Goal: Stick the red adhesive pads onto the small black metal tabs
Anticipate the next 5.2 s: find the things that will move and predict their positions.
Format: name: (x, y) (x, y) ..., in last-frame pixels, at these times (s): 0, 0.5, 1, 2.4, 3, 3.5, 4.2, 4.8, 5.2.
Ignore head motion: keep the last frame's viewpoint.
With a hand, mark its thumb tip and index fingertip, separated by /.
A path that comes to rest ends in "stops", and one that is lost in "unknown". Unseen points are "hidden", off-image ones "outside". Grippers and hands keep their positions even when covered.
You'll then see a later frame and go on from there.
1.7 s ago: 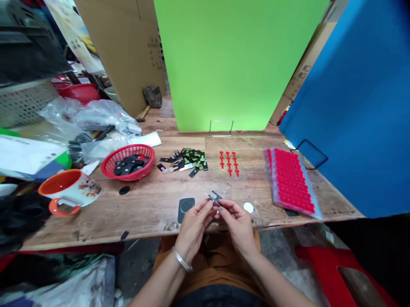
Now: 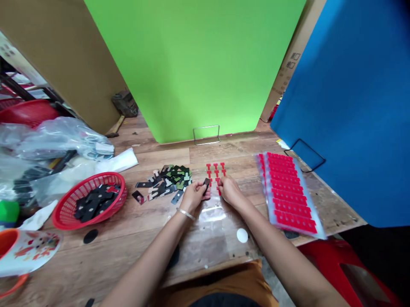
small black metal tab: (206, 183) (207, 183) (209, 185) (205, 202) (205, 202) (204, 202) (207, 203) (208, 203) (208, 213)
red T-shaped adhesive pad: (219, 189) (219, 188) (222, 190) (208, 205) (209, 205) (208, 206) (210, 200) (212, 200) (210, 208)
left hand: (211, 184)/(208, 186) (212, 183)/(210, 184) (212, 184)/(210, 184) (212, 211)/(212, 200) (212, 211)/(212, 200) (210, 208)/(211, 200) (211, 208)/(212, 202) (211, 209)/(213, 203) (211, 214)/(215, 210)
right hand: (223, 187)/(220, 188) (221, 189)/(218, 193) (226, 187)/(225, 188) (211, 205)/(214, 202) (212, 205)/(213, 202) (210, 208)/(210, 206) (215, 201)/(214, 203) (215, 203)/(219, 194) (214, 204)/(213, 213)

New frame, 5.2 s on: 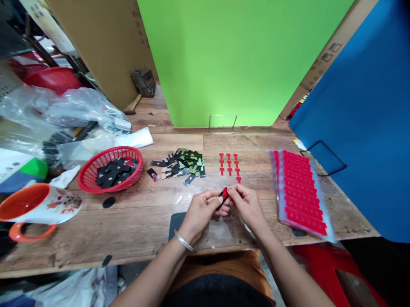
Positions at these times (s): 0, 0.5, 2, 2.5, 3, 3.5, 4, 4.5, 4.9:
small black metal tab: (222, 197) (195, 196) hidden hidden hidden hidden hidden hidden hidden
red T-shaped adhesive pad: (225, 193) (199, 192) hidden hidden hidden hidden hidden hidden hidden
small black metal tab: hidden hidden (209, 195) (195, 196) (196, 197) (222, 177) (231, 171) (231, 170) (232, 181)
left hand: (227, 198)/(229, 195) (195, 194)/(197, 193) (204, 199)/(199, 191) (195, 198)/(196, 200) (196, 199)/(198, 201) (224, 179)/(222, 180) (235, 173)/(234, 172) (234, 173)/(234, 172) (234, 186)/(233, 180)
right hand: (230, 189)/(227, 198) (214, 196)/(211, 207) (214, 196)/(214, 198) (212, 206)/(203, 195) (208, 203)/(198, 193) (243, 178)/(240, 180) (243, 179)/(240, 180) (251, 177)/(250, 177) (242, 187)/(246, 187)

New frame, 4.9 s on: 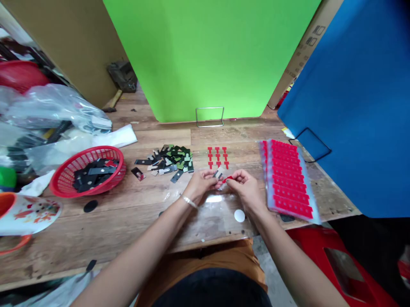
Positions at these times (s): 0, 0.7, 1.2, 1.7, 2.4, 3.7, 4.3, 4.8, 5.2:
small black metal tab: (218, 175) (206, 191) (205, 193) (206, 193) (206, 192) stops
red T-shaped adhesive pad: (227, 178) (211, 192) (211, 193) (212, 193) (211, 194) (208, 190) (208, 191) (205, 195) (209, 188)
left hand: (221, 180)/(220, 174) (211, 202)/(210, 190) (211, 202)/(211, 191) (212, 202)/(212, 191) (212, 199)/(212, 191) (211, 194)/(211, 188) stops
right hand: (227, 180)/(232, 180) (210, 194)/(214, 191) (211, 195)/(214, 193) (212, 195)/(215, 193) (211, 195)/(214, 193) (214, 189)/(213, 190) (214, 196)/(210, 196) (211, 200)/(206, 199) (213, 188)/(214, 189)

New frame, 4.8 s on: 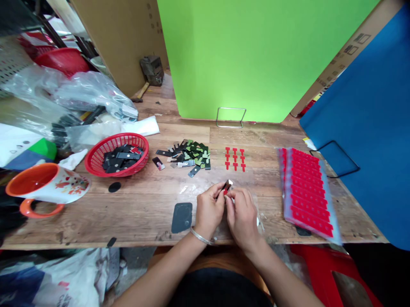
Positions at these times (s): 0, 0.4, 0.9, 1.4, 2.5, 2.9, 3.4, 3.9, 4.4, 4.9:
small black metal tab: (227, 186) (228, 187) (228, 189) (228, 190) (225, 201) (220, 203) hidden hidden hidden hidden
small black metal tab: (158, 163) (158, 163) (158, 163) (158, 163) (158, 163) (158, 163) (158, 163) (158, 163) (170, 177) (172, 178)
left hand: (227, 192)/(229, 184) (231, 192)/(230, 187) (232, 194)/(231, 188) (232, 194)/(231, 188) (230, 194)/(232, 196) (226, 198)/(228, 198) (129, 155)/(128, 147) (167, 172)/(162, 164) (166, 176)/(170, 170) (176, 180)/(174, 177)
right hand: (231, 198)/(227, 197) (234, 187)/(235, 188) (234, 187)/(234, 188) (233, 186)/(234, 188) (232, 185)/(231, 196) (224, 191)/(225, 196) (223, 196)/(221, 200) (224, 199)/(222, 205) (227, 196)/(225, 201) (239, 173)/(236, 173)

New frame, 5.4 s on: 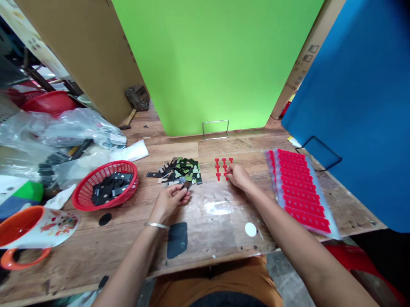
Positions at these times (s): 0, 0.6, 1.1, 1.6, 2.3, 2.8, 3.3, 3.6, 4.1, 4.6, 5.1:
small black metal tab: (186, 185) hidden hidden (199, 181) (181, 194) (208, 217) (209, 218) (209, 218) stops
red T-shaped adhesive pad: (226, 176) (227, 175) (228, 174) (234, 191) (217, 214) (214, 218) (213, 220) (213, 219) (213, 219) (212, 218) (209, 218)
left hand: (190, 190)/(187, 190) (212, 184)/(212, 178) (227, 190)/(223, 175) (199, 186)/(199, 184) (181, 202)/(183, 196) (212, 227)/(211, 216) (214, 228)/(213, 217) (215, 228)/(215, 216) (215, 227)/(215, 215) (214, 226)/(215, 216) (212, 221)/(212, 215)
right hand: (230, 176)/(228, 175) (229, 173)/(226, 172) (232, 174)/(229, 173) (232, 193)/(236, 191) (217, 216)/(222, 213) (212, 220)/(217, 218) (214, 221)/(218, 218) (214, 221)/(218, 218) (213, 221)/(217, 218) (213, 221)/(217, 218) (217, 221)/(214, 221)

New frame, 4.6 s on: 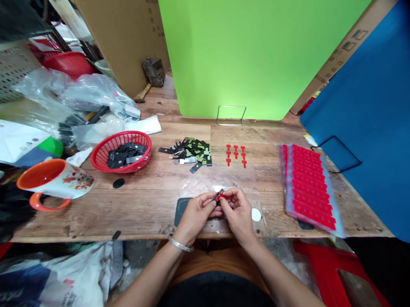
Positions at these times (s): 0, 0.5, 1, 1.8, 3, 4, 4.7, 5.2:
small black metal tab: (187, 160) (187, 160) (187, 160) (187, 160) (187, 160) hidden (216, 188) (222, 203)
left hand: (223, 202)/(223, 195) (221, 198)/(220, 194) (225, 199)/(223, 195) (225, 198)/(223, 192) (214, 196)/(215, 194) (185, 164)/(186, 162) (219, 192)/(217, 193) (223, 204)/(223, 205)
right hand: (222, 198)/(225, 197) (226, 199)/(223, 198) (228, 191)/(229, 193) (226, 189)/(230, 190) (219, 192)/(216, 200) (222, 199)/(219, 204) (224, 195)/(221, 196) (229, 195)/(219, 194)

